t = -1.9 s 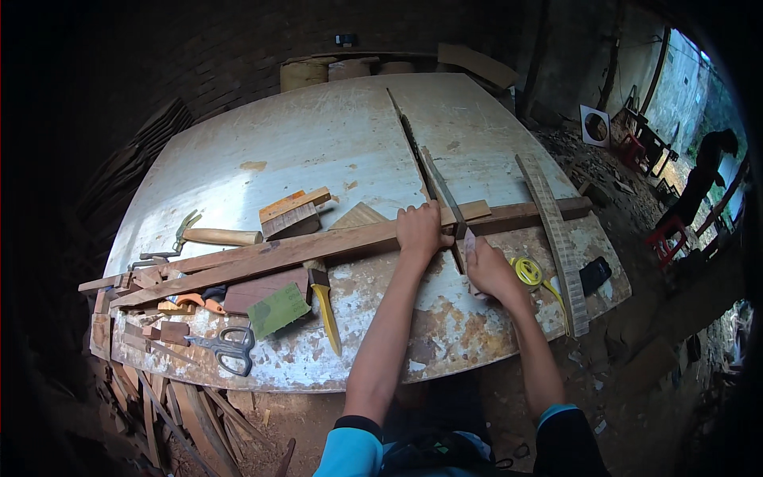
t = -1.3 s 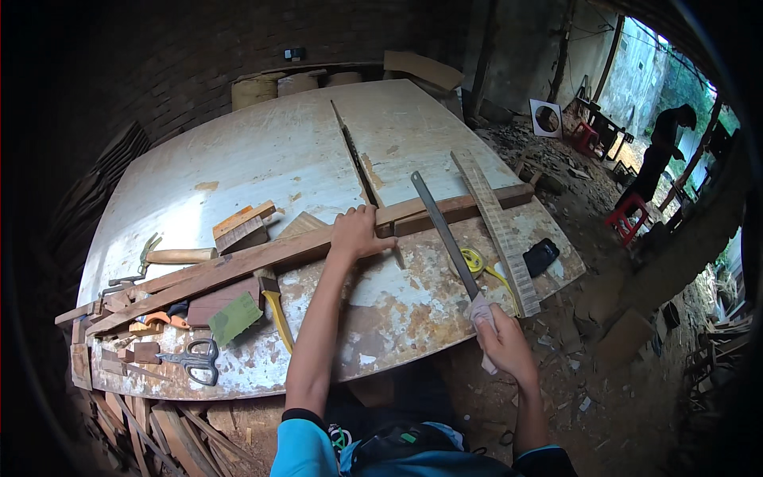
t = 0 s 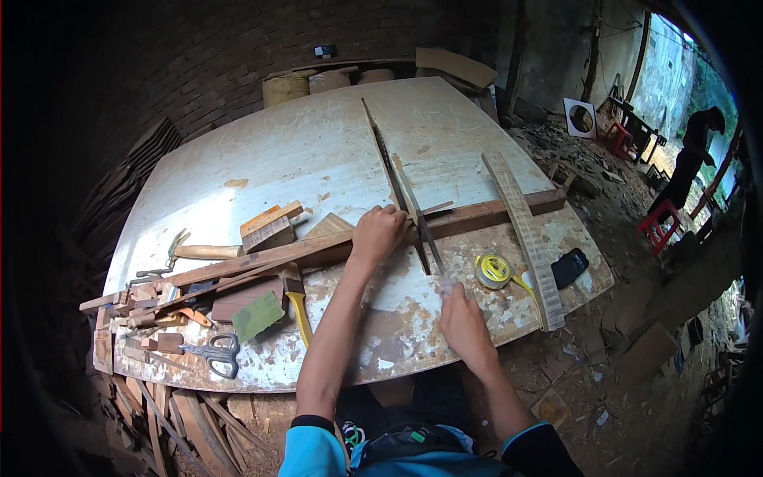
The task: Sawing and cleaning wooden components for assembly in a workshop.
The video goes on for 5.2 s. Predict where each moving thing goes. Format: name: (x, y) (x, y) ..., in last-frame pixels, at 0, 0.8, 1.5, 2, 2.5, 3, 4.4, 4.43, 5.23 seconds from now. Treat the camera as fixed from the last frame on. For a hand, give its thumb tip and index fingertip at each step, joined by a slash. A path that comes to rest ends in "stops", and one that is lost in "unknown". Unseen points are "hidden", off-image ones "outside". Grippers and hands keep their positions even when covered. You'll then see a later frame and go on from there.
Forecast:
saw blade with cloth-wrapped handle: (424, 231) (418, 212) (415, 203) (412, 203) (434, 228) (416, 205) (404, 194) (403, 195) (421, 235)
long thin wooden strip: (286, 261) (283, 267) (283, 268) (267, 271) (269, 270) (265, 271) (297, 256) stops
left hand: (408, 223)/(402, 220) (419, 244)/(400, 230) (423, 244)/(404, 227) (423, 243)/(406, 226) (425, 243)/(407, 224) (426, 242)/(409, 222) (419, 241)/(398, 222) (415, 242)/(395, 224) (410, 241)/(390, 223)
right hand: (448, 299)/(456, 295) (441, 261)/(439, 237) (442, 247)/(436, 220) (445, 255)/(435, 226) (462, 274)/(453, 244) (447, 255)/(440, 226) (442, 264)/(440, 229) (437, 262)/(434, 228) (442, 282)/(436, 247)

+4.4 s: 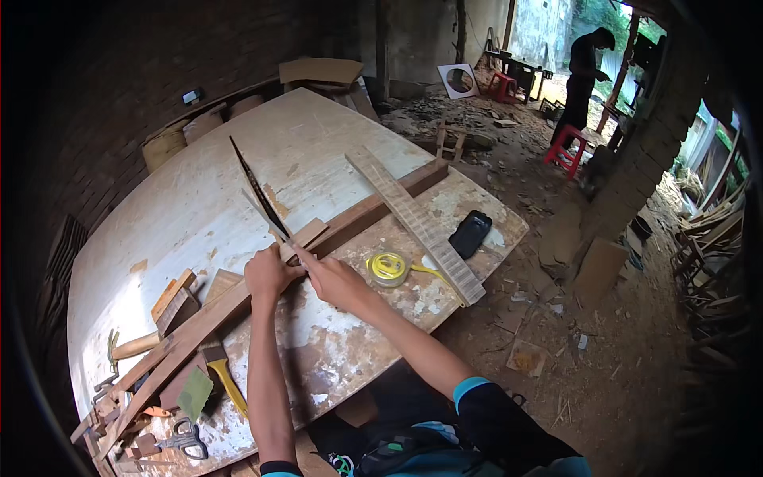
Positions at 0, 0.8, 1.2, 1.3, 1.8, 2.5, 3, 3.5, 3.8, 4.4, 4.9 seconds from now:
saw blade with cloth-wrapped handle: (277, 229) (308, 262) (302, 236) (300, 223) (462, 214) (442, 225) stops
long thin wooden strip: (205, 322) (206, 319) (204, 317) (211, 313) (193, 331) (180, 347) (180, 347) (189, 336) stops
yellow-handled paintbrush: (223, 373) (223, 373) (223, 373) (223, 373) (223, 373) (210, 356) (260, 353) (295, 226) (308, 216) (310, 215) (303, 236)
left hand: (310, 267)/(285, 257) (304, 269)/(280, 258) (317, 268)/(293, 255) (322, 263)/(299, 250) (308, 267)/(281, 253) (232, 360)/(222, 349) (271, 336)/(265, 322) (244, 296)/(225, 288) (250, 302)/(227, 293) (250, 302)/(225, 295) (257, 308)/(232, 298)
right hand: (333, 281)/(317, 250) (345, 299)/(325, 267) (349, 280)/(330, 249) (346, 273)/(327, 244) (484, 258)/(487, 236) (337, 345)/(315, 335) (299, 378)/(269, 371) (309, 199)/(313, 196) (303, 223)/(305, 217) (303, 221)/(307, 222) (304, 229)/(311, 228)

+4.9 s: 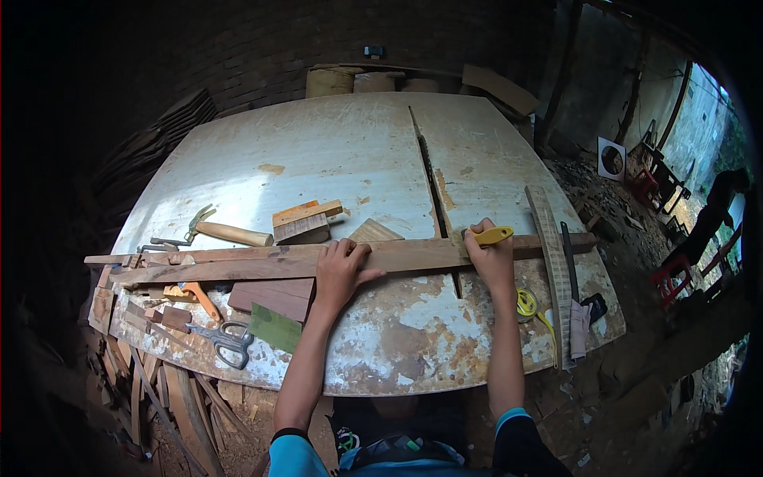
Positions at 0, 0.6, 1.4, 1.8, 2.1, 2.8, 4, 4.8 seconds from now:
long thin wooden strip: (300, 265) (301, 262) (304, 262) (303, 252) (300, 251) (293, 250) stops
yellow-handled paintbrush: (480, 238) (478, 254) (489, 243) (479, 235) (503, 234) (473, 236) (490, 241) (435, 255)
left hand: (384, 273)/(365, 251) (386, 272)/(369, 250) (387, 270)/(369, 250) (382, 249)/(362, 250) (383, 239)/(365, 241) (380, 230)/(370, 233) (393, 254)/(371, 233) (392, 254)/(371, 233)
right hand: (473, 231)/(477, 234) (474, 249)/(478, 254) (476, 236)/(479, 246) (469, 234)/(473, 224) (482, 223)/(485, 214) (467, 230)/(467, 225) (478, 227)/(479, 238) (419, 249)/(420, 245)

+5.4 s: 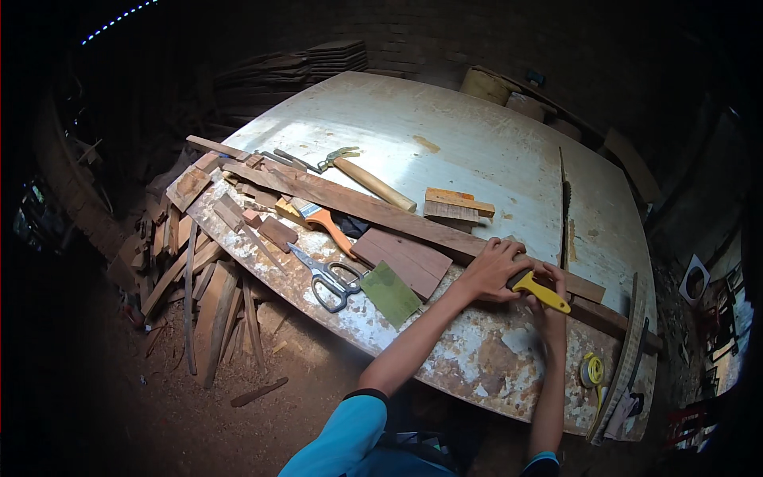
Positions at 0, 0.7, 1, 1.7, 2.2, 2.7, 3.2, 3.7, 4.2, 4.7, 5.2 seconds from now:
long thin wooden strip: (405, 223) (401, 223) (415, 249) (341, 335) (342, 329) (343, 326) (346, 334) (353, 335) (363, 326) (384, 336) (381, 339)
yellow-handled paintbrush: (533, 286) (495, 268) (273, 217) (258, 301) (275, 294) (291, 290) (281, 297) (275, 295) (293, 284) (337, 264) (312, 271)
grey-handled scissors: (324, 274) (324, 274) (324, 274) (324, 274) (324, 274) (324, 274) (324, 274) (324, 274) (324, 274) (324, 274) (338, 259)
left hand: (519, 294)/(528, 264) (518, 267)/(516, 261) (271, 217)/(276, 214) (275, 291)/(266, 278) (284, 284)/(286, 281) (295, 289)/(294, 282) (287, 293)/(288, 288) (284, 288)/(286, 284) (297, 285)/(296, 276) (350, 276)/(340, 262) (336, 271)/(331, 257)
right hand: (531, 291)/(547, 265) (559, 296)/(572, 278) (570, 344)/(588, 323) (480, 415)/(497, 401) (477, 412)/(500, 398) (475, 417)/(486, 391) (474, 421)/(480, 400) (477, 418)/(481, 397) (485, 401)/(491, 377) (482, 396)/(490, 377) (478, 396)/(485, 377)

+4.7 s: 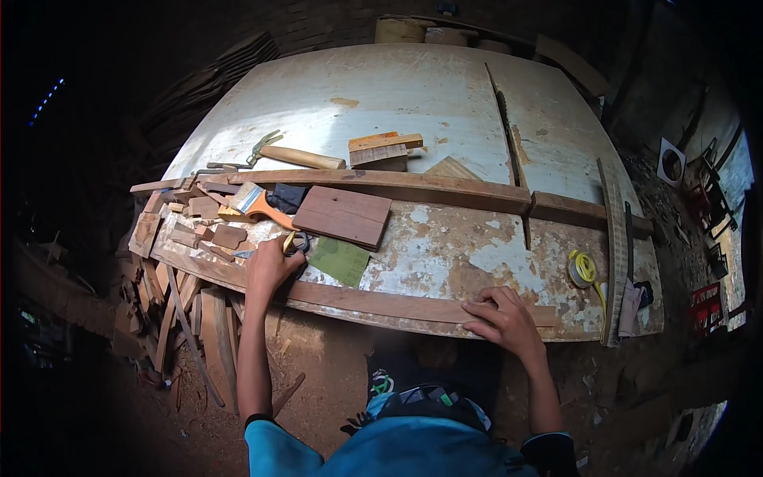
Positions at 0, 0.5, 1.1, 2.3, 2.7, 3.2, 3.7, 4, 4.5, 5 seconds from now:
long thin wooden strip: (346, 299) (343, 303) (329, 300) (340, 294) (332, 306) (362, 275) (339, 267) (298, 270) (309, 269) (333, 262)
yellow-handled paintbrush: (284, 248) (263, 264) (226, 263) (236, 258) stops
grey-handled scissors: (292, 244) (278, 243) (229, 230) (245, 234) stops
flat reddish wooden block: (342, 216) (342, 216) (342, 216) (332, 218) (384, 223) (486, 261) (467, 263) (482, 267) stops
left hand: (299, 254)/(287, 245) (284, 255)/(274, 244) (249, 241)/(242, 237) (348, 282)/(351, 274) (384, 295)/(384, 287) (352, 254)/(355, 248) (350, 254)/(351, 246) (369, 254)/(368, 247) (394, 257)/(395, 248) (358, 249)/(360, 241)
right hand: (468, 329)/(468, 307) (463, 329)/(462, 308) (465, 326)/(465, 304) (383, 265)/(378, 223) (416, 260)/(400, 201) (533, 263)/(521, 240) (494, 281)/(489, 249) (508, 285)/(502, 257) (529, 291)/(523, 263) (486, 318)/(493, 265)

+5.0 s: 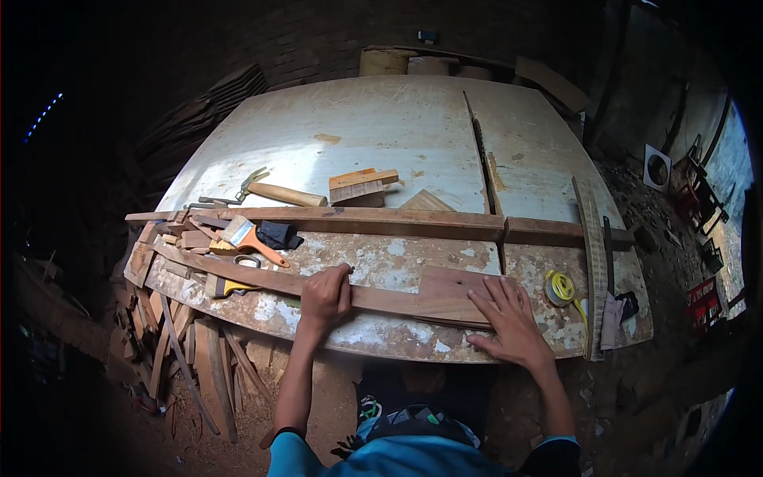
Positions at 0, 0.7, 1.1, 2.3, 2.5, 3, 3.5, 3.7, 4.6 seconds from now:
saw blade with cloth-wrapped handle: (610, 284) (610, 284) (613, 290) (541, 240) stops
long thin wooden strip: (322, 290) (348, 287) (323, 284) (312, 285) (315, 287) (345, 287) (362, 288) (346, 285) (349, 286)
wooden-handled claw hammer: (280, 193) (280, 193) (280, 193) (286, 188) (280, 194) (316, 107) (657, 357) (608, 418) (555, 363)
left hand: (345, 278)/(347, 271) (447, 273)/(452, 272) (454, 272)/(460, 264) (466, 277)/(470, 272) (454, 276)/(459, 273) (449, 273)/(452, 267) (455, 279)/(458, 278) (458, 282)/(460, 280) (468, 290)/(470, 286)
right hand: (468, 341)/(474, 291) (516, 313)/(527, 276) (616, 317)/(622, 294) (305, 204)/(311, 198) (302, 210)/(304, 202) (353, 148)/(362, 139) (656, 330)/(658, 316) (658, 401)/(663, 375) (519, 321)/(519, 310)

